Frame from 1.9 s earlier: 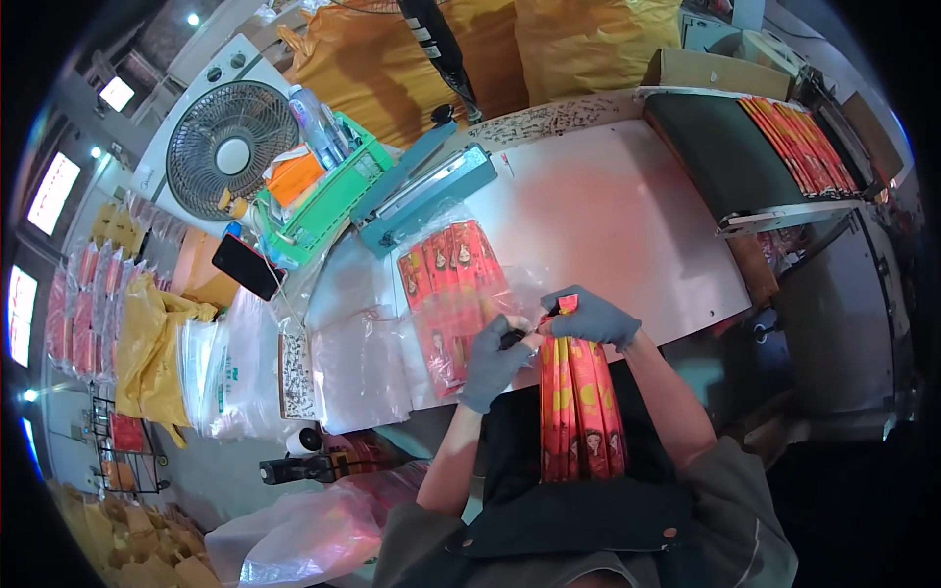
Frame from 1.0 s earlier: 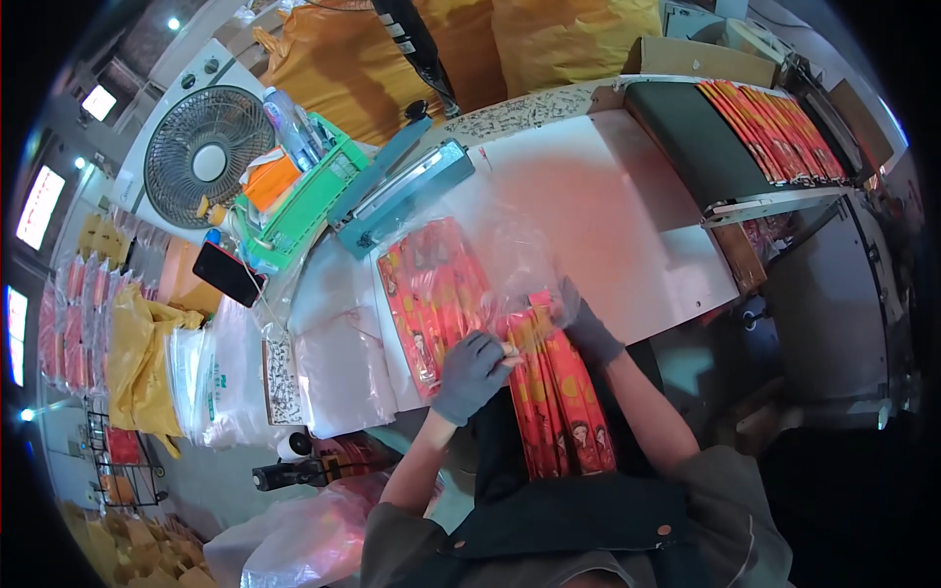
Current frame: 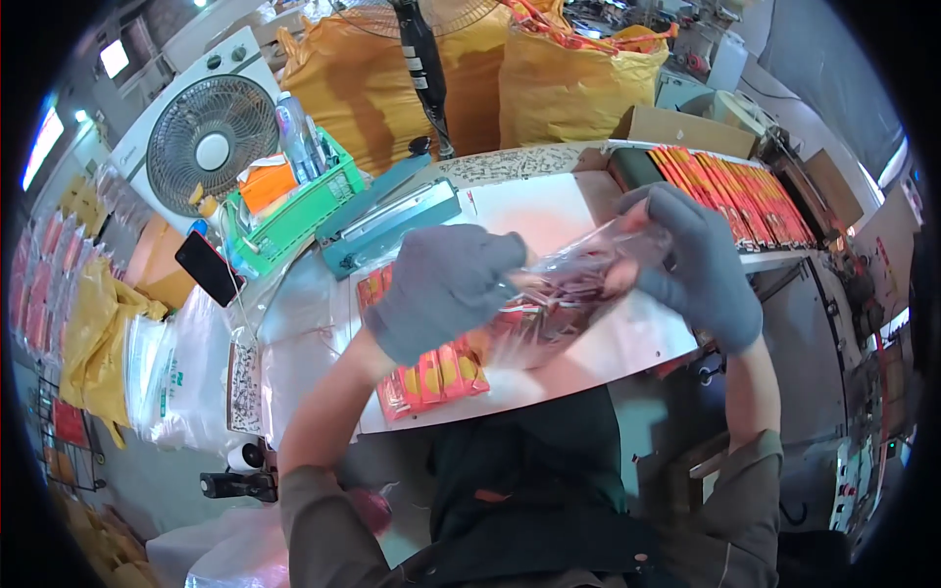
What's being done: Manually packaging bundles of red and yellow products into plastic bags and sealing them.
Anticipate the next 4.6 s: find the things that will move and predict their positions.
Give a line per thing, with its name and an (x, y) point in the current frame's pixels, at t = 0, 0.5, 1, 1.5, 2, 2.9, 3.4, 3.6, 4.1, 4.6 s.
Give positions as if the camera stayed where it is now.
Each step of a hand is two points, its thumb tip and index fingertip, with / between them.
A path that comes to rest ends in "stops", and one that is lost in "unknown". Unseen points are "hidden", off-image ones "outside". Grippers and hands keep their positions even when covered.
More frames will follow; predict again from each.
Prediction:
bundle of red and yellow packets: (541, 316) (457, 317) (424, 274) (436, 273) (440, 355) (113, 507) (266, 549) hidden hidden hidden
small clear plastic bag: (559, 287) (449, 296) (419, 268) (432, 269) (429, 344) (97, 488) hidden hidden hidden hidden
bagged pack of red and yellow packets: (426, 367) (426, 367) (426, 367) (426, 367) (371, 428) outside hidden hidden hidden hidden
large clear plastic sack: (243, 547) (243, 547) (243, 547) (243, 547) (243, 547) (293, 537) (273, 543) (247, 526) hidden hidden
bundle of red and yellow packets: (735, 198) (735, 198) (735, 198) (735, 198) (735, 198) hidden hidden hidden (630, 213) (616, 224)
left hand: (519, 277)/(505, 267) (458, 303)/(452, 277) (394, 250)/(399, 243) (401, 248)/(409, 246) (400, 340)/(392, 325) outside outside (182, 577)/(161, 577) (371, 536)/(381, 529) (548, 417)/(580, 377)
right hand: (611, 276)/(627, 231) (416, 182)/(445, 168) (418, 166)/(433, 163) (434, 173)/(440, 159) (471, 337)/(461, 317) (117, 493)/(108, 473) (266, 551)/(250, 542) (243, 506)/(234, 491) (606, 181)/(626, 167) (709, 202)/(714, 197)

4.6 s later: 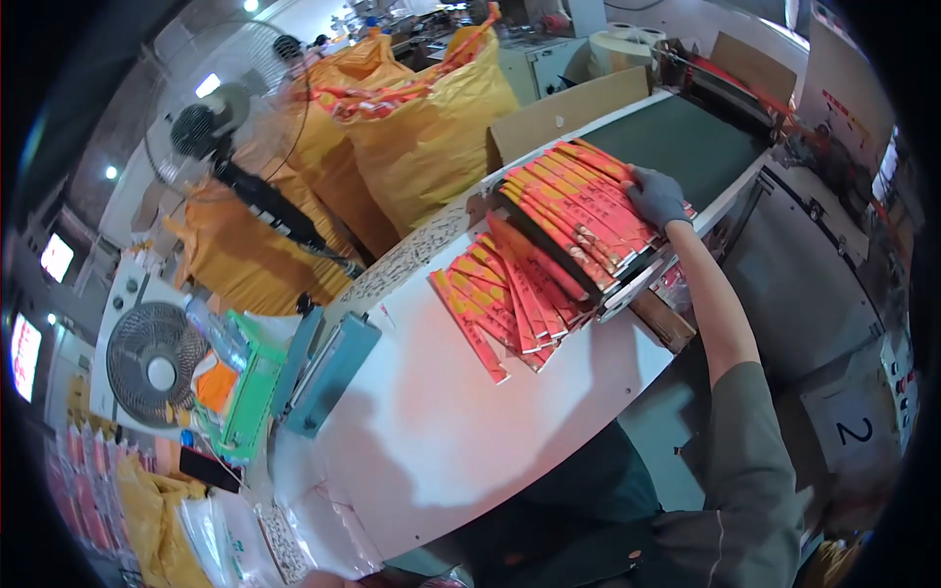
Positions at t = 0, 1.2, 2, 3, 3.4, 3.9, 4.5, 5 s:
bundle of red and yellow packets: (551, 243) (490, 463) (376, 503) (461, 563) (463, 564) (463, 565) (465, 542) (399, 540)
small clear plastic bag: hidden hidden hidden hidden (366, 503) (352, 487) (395, 499) (383, 514)
left hand: outside/(453, 559) (491, 473)/(497, 465) (464, 492)/(362, 435) (314, 529)/(327, 528) (350, 510)/(355, 509) (349, 499)/(349, 496) (462, 530)/(447, 536) (356, 524)/(356, 510)
right hand: (625, 182)/(630, 171) (525, 462)/(521, 417) (427, 529)/(408, 409) (419, 496)/(414, 494) (424, 494)/(423, 492) (425, 496)/(424, 498) (454, 512)/(447, 463) (488, 494)/(468, 474)

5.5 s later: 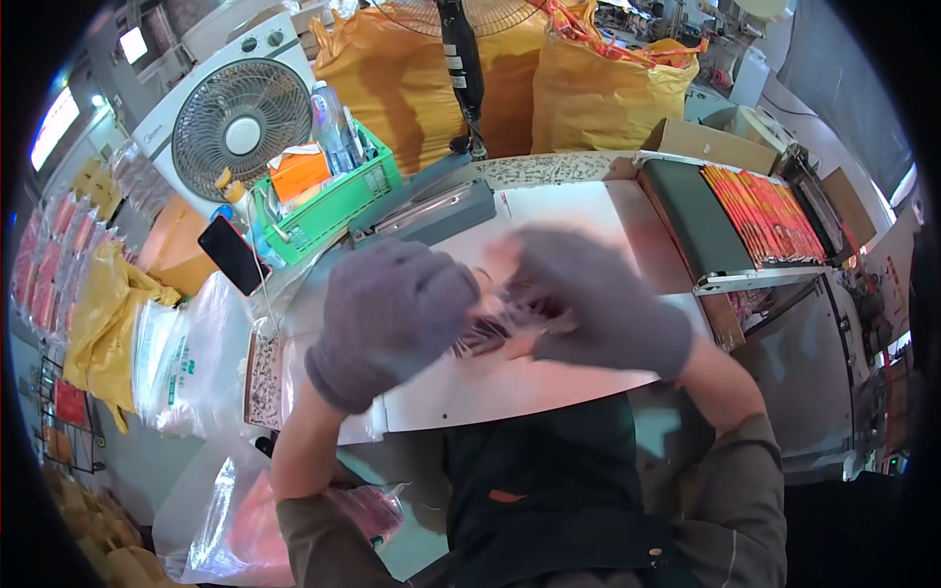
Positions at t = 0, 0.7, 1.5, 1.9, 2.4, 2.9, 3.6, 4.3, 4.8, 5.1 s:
teal heat sealer: (426, 209) (407, 210) (412, 212) (432, 214) stops
bundle of red and yellow packets: (507, 320) (461, 284) (460, 277) (454, 308) (461, 300) stops
small clear plastic bag: (507, 312) (455, 273) (456, 272) (454, 303) (461, 294) stops
bundle of red and yellow packets: (762, 215) (762, 215) (762, 215) (762, 215) (702, 232) (683, 225) (622, 251) (594, 381) (644, 271) (606, 362)
left hand: (470, 307)/(460, 292) (441, 254)/(441, 250) (422, 270)/(434, 266) (425, 299)/(417, 276) (560, 302)/(549, 273) (569, 272)/(560, 239) (592, 246)/(557, 213) (587, 422)/(578, 399) (629, 349)/(588, 244) (617, 387)/(586, 323)
right hand: (531, 315)/(534, 268) (435, 146)/(451, 106) (450, 176)/(459, 165) (623, 215)/(629, 196) (785, 224)/(806, 227) (750, 210)/(758, 214) (642, 224)/(665, 223) (600, 428)/(592, 380) (629, 346)/(656, 221) (617, 364)/(617, 296)

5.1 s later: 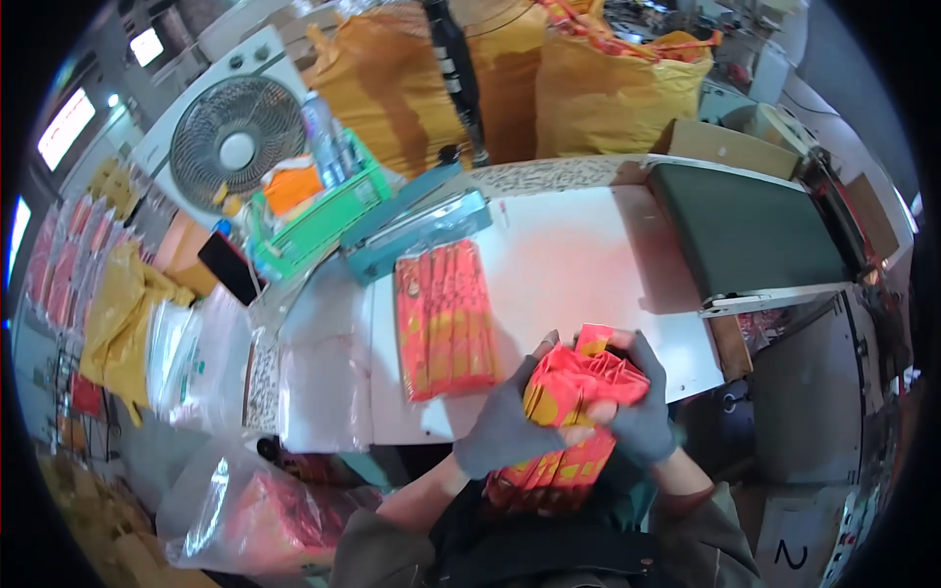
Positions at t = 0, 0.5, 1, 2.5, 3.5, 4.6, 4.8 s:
bundle of red and yellow packets: (445, 319) (445, 319) (445, 319) (445, 319) (445, 319) (445, 319) (449, 372)
small clear plastic bag: (445, 313) (445, 313) (445, 313) (445, 313) (445, 313) (445, 313) (450, 372)
bundle of red and yellow packets: (566, 412) (524, 459) (528, 460) (556, 435) (462, 330) (444, 302) (451, 315)
small clear plastic bag: hidden hidden (335, 344) (551, 376) (466, 304) (449, 297) (458, 304)
left hand: (589, 429)/(566, 355) (359, 413)/(353, 393) (337, 391)/(336, 375) (496, 436)/(491, 435) (490, 344)/(478, 303) (424, 268)/(427, 271) (419, 297)/(409, 293)
right hand: (585, 410)/(596, 333) (490, 395)/(483, 395) (488, 393)/(477, 382) (604, 443)/(597, 419) (433, 218)/(449, 189) (464, 206)/(469, 169) (489, 293)/(501, 253)

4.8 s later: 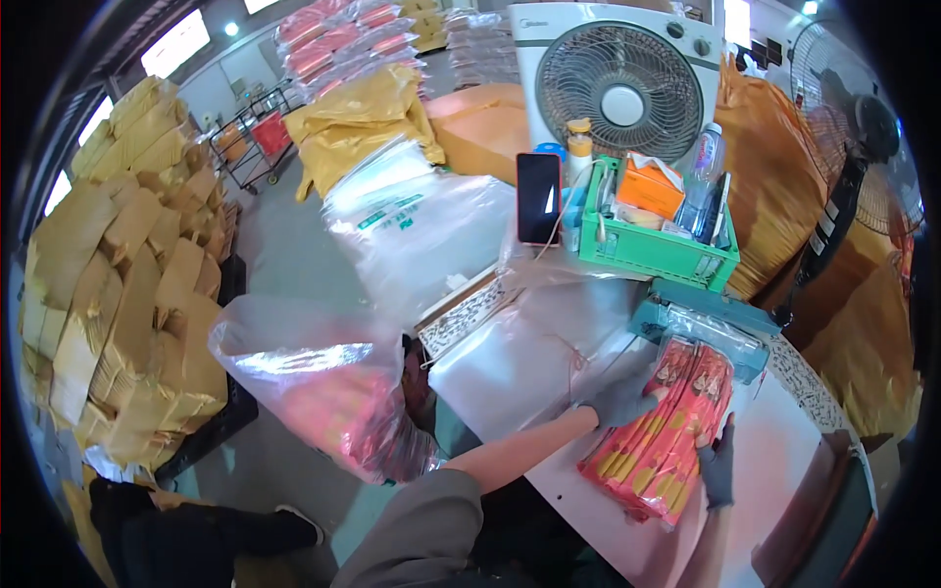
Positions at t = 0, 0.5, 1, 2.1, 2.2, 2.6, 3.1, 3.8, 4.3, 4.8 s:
large clear plastic sack: (326, 394) (326, 394) (326, 408) (275, 491) (272, 483) (282, 472) (282, 468) (278, 504) (306, 502) (311, 494)
bundle of red and yellow packets: (617, 463) (486, 413) (285, 298) hidden hidden hidden hidden hidden hidden hidden
small clear plastic bag: (617, 463) (486, 413) hidden hidden hidden hidden hidden hidden hidden hidden
bundle of red and yellow packets: (669, 429) (534, 382) (280, 293) hidden hidden hidden hidden hidden hidden hidden
small clear plastic bag: (673, 419) (534, 371) (269, 273) hidden hidden hidden hidden hidden hidden hidden
black and yellow bag stitching machine: hidden hidden hidden (300, 347) (300, 347) (300, 347) (307, 355) (210, 369) (225, 392) (212, 419)
left hand: (663, 390)/(653, 373) (451, 366)/(453, 342) (237, 330)/(242, 310) (174, 516)/(193, 518) (186, 495)/(188, 490) (303, 408)/(294, 404) (298, 414)/(287, 416) (320, 452)/(310, 444) (270, 576)/(223, 532) (308, 537)/(269, 504)
right hand: (699, 434)/(728, 408) (583, 392)/(550, 368) (298, 317)/(300, 267) (289, 413)/(284, 403) (291, 408)/(287, 401) (327, 342)/(346, 337) (343, 361)/(356, 366) (280, 395)/(294, 393) (278, 399)/(287, 394) (258, 412)/(269, 410)

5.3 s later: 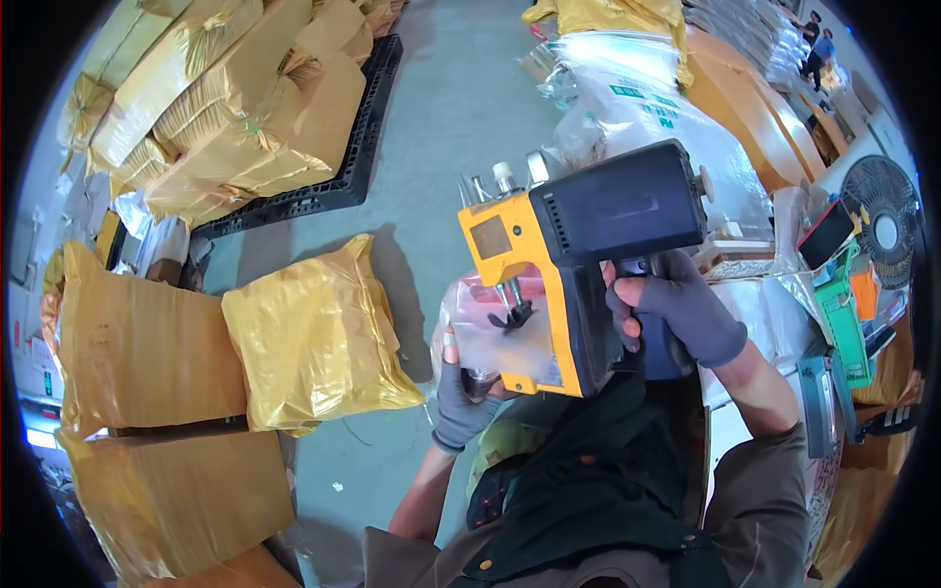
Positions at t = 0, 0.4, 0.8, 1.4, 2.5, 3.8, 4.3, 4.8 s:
large clear plastic sack: (482, 331) (450, 341) (490, 349) (470, 375) (489, 101) hidden hidden hidden
black and yellow bag stitching machine: (573, 265) (516, 278) (535, 189) (577, 206) (610, 201) hidden hidden hidden
bundle of red and yellow packets: hidden hidden hidden hidden hidden (757, 526) (704, 548) (780, 567)
left hand: (503, 383)/(451, 335) (492, 341)/(487, 312) (419, 317)/(425, 325) (352, 402)/(349, 396) (366, 10)/(365, 16) (781, 496)/(776, 494) (690, 545)/(688, 538) (746, 570)/(792, 548)
right hand: (623, 288)/(610, 278) (597, 308)/(584, 290) (634, 207)/(597, 205) (595, 211)/(606, 220) (574, 147)/(553, 142) (770, 537)/(762, 551) (694, 558)/(708, 561) (768, 583)/(797, 583)

